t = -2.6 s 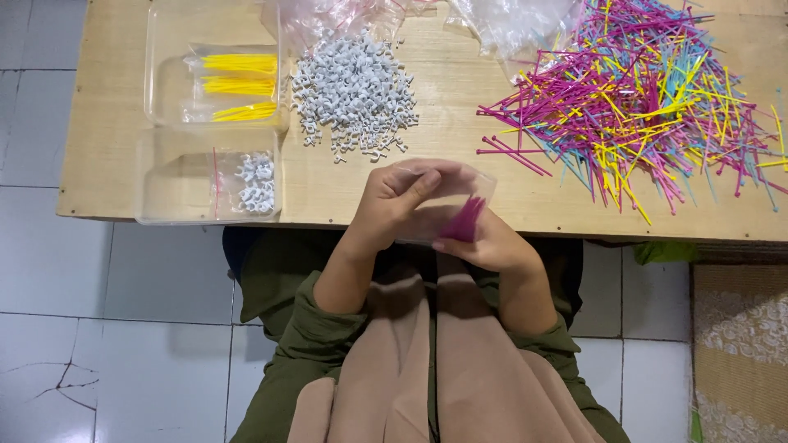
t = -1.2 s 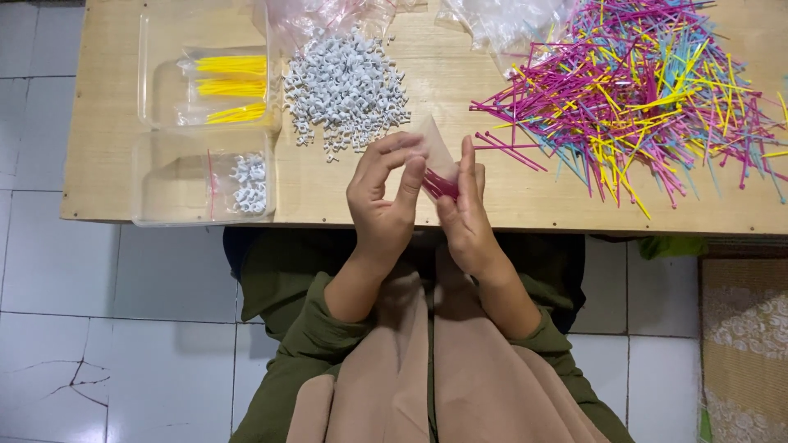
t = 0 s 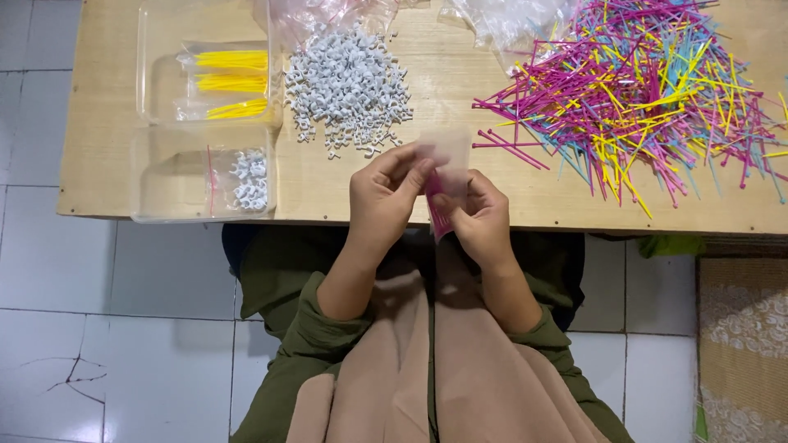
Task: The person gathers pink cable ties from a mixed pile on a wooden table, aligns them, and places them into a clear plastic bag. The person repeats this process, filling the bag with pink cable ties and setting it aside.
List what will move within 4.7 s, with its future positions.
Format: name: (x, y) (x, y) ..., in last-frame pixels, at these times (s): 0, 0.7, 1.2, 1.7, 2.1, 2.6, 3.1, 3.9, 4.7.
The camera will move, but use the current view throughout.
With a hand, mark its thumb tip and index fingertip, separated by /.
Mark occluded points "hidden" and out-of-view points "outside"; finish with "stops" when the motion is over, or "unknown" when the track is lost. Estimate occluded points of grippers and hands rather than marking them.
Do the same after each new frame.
clear plastic bag of pink cable ties: (443, 187) (446, 194) (402, 195) (256, 139) (160, 69) (212, 104) (208, 117) (251, 121) (251, 121)
left hand: (430, 162)/(430, 144) (442, 175)/(431, 159) (406, 172)/(411, 163) (248, 112)/(246, 106) (147, 60)/(111, 29) (206, 91)/(206, 89) (214, 96)/(205, 91) (444, 157)/(438, 159) (570, 170)/(577, 141)
right hand: (427, 195)/(438, 188) (437, 204)/(434, 178) (402, 225)/(403, 224) (325, 167)/(325, 162) (246, 58)/(236, 45) (254, 81)/(255, 93) (252, 81)/(242, 88) (476, 142)/(460, 137) (721, 112)/(716, 102)

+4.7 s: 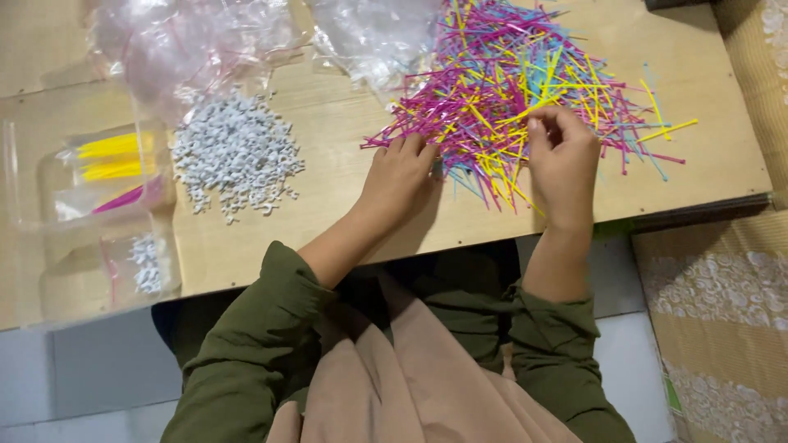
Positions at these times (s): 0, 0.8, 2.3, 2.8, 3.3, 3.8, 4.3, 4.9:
pink cable tie: hidden hidden hidden (362, 172) (357, 217) (366, 215) (366, 215) hidden
pink cable tie: hidden hidden hidden hidden hidden (369, 169) (364, 204) hidden
left hand: (432, 181)/(432, 154) (441, 171)/(458, 139) (345, 178)/(344, 156) (351, 172)/(346, 171) (350, 218)/(346, 217) (364, 176)/(358, 171) (353, 208)/(348, 206) (359, 168)/(361, 156)
right hand: (532, 127)/(527, 118) (494, 129)/(493, 112) (450, 166)/(449, 151) (374, 176)/(374, 166) (363, 215)/(365, 213) (379, 178)/(374, 168) (374, 202)/(377, 197) (379, 170)/(377, 164)

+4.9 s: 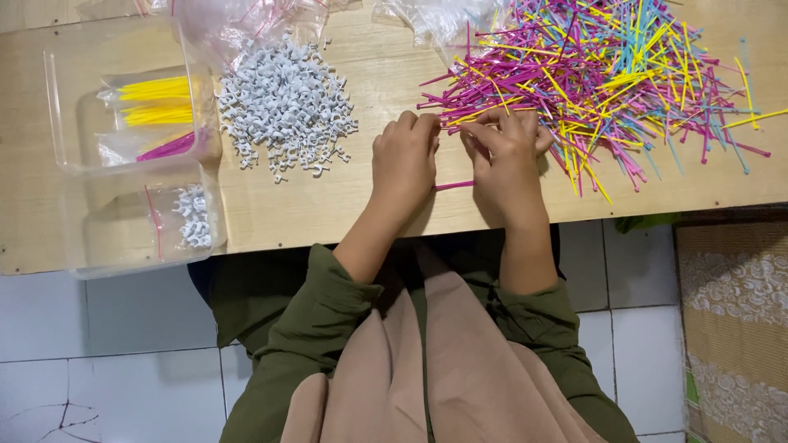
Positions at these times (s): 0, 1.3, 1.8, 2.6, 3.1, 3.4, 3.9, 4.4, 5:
pink cable tie: hidden (454, 132) (449, 157) hidden hidden hidden hidden hidden hidden
pink cable tie: hidden hidden hidden (437, 125) (438, 162) (450, 187) hidden hidden hidden
pink cable tie: hidden hidden hidden hidden hidden hidden (443, 123) (434, 137) (460, 179)
left hand: (435, 138)/(436, 126) (444, 147)/(441, 133) (436, 166)/(430, 163) (420, 131)/(419, 126) (421, 171)/(420, 166) (437, 195)/(433, 190) (432, 125)/(428, 118) (424, 145)/(421, 144) (437, 154)/(433, 147)
right hand: (460, 138)/(457, 131) (472, 140)/(460, 128) (465, 157)/(464, 151) (473, 141)/(448, 120) (452, 162)/(452, 158) (465, 185)/(465, 181) (458, 131)/(455, 115) (465, 140)/(466, 116) (481, 145)/(473, 137)

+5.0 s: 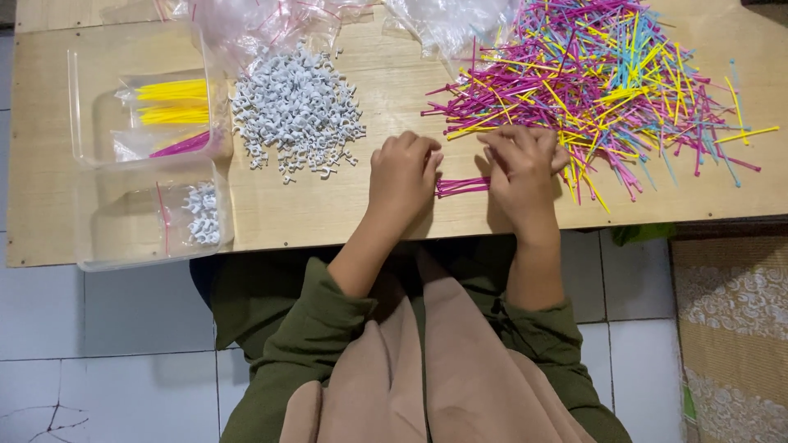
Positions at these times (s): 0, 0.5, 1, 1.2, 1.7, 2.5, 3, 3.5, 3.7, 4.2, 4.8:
bunch of pink cable ties: (463, 186) (463, 186) (463, 186) (463, 184) (466, 184) (464, 183) (458, 181) (458, 181) (458, 181) (466, 182) (473, 171)
pink cable tie: hidden (454, 124) (451, 153) (460, 176) hidden hidden hidden hidden hidden hidden hidden
pink cable tie: hidden hidden hidden hidden hidden hidden (438, 107) (433, 112) (427, 119) (465, 176) hidden
left hand: (441, 158)/(437, 152) (441, 130)/(436, 130) (436, 159)/(431, 158) (445, 182)/(440, 180) (450, 152)/(447, 148) (448, 185)/(447, 183) (421, 124)/(420, 109) (414, 119)/(411, 120) (409, 133)/(403, 131) (438, 185)/(436, 183) (462, 115)/(457, 105)
right hand: (484, 149)/(476, 141) (478, 134)/(461, 119) (466, 154)/(468, 150) (473, 171)/(475, 169) (477, 141)/(471, 135) (472, 172)/(472, 172) (467, 136)/(461, 128) (464, 125)/(454, 106) (468, 130)/(466, 103) (484, 168)/(488, 169) (490, 125)/(479, 110)

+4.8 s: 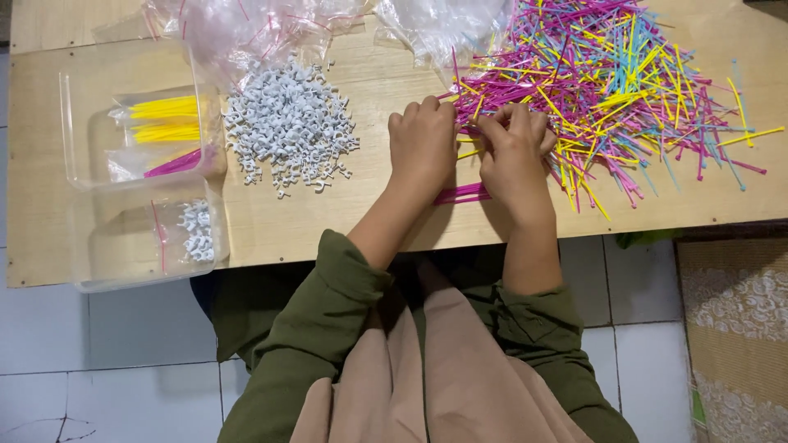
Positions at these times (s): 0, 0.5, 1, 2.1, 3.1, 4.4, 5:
pink cable tie: hidden (463, 127) (429, 171) (453, 184) hidden hidden hidden
left hand: (455, 129)/(449, 119) (449, 125)/(445, 121) (410, 182)/(407, 179) (402, 133)/(402, 132) (450, 134)/(445, 109) (439, 193)/(438, 188) (439, 150)/(437, 141)
right hand: (482, 141)/(471, 127) (487, 138)/(472, 126) (458, 177)/(463, 151) (465, 140)/(458, 123) (493, 122)/(496, 101) (483, 183)/(486, 159) (490, 152)/(469, 133)

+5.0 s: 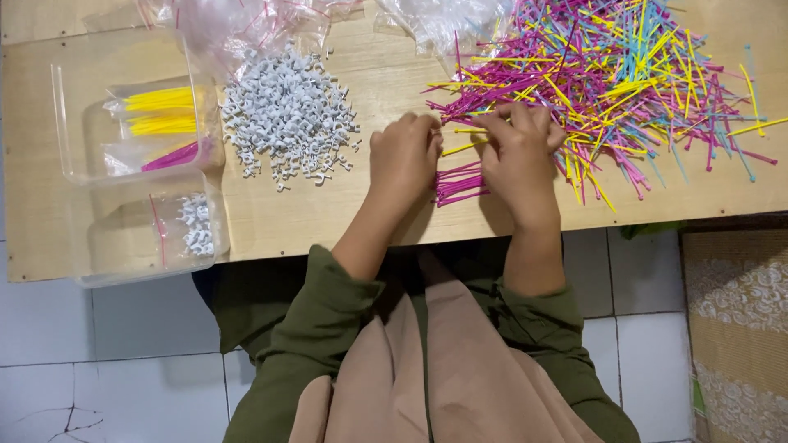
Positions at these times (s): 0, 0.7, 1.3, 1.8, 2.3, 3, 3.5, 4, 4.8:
bunch of pink cable ties: (462, 183) (462, 183) (460, 188) (477, 175) (477, 175) (456, 184) stops
pink cable tie: (453, 119) (427, 126) (455, 174) hidden hidden hidden hidden hidden hidden
left hand: (439, 141)/(437, 132) (411, 139)/(407, 139) (433, 186)/(428, 185) (459, 141)/(461, 125) (467, 123)/(461, 115) (427, 180)/(425, 178) (441, 141)/(442, 124) (440, 135)/(434, 138) (446, 210)/(442, 165)
right hand: (492, 144)/(470, 124) (487, 133)/(479, 113) (474, 182)/(473, 160) (488, 143)/(480, 126) (488, 147)/(481, 127) (465, 171)/(470, 163) (474, 141)/(468, 128) (471, 138)/(464, 121) (468, 182)/(466, 165)

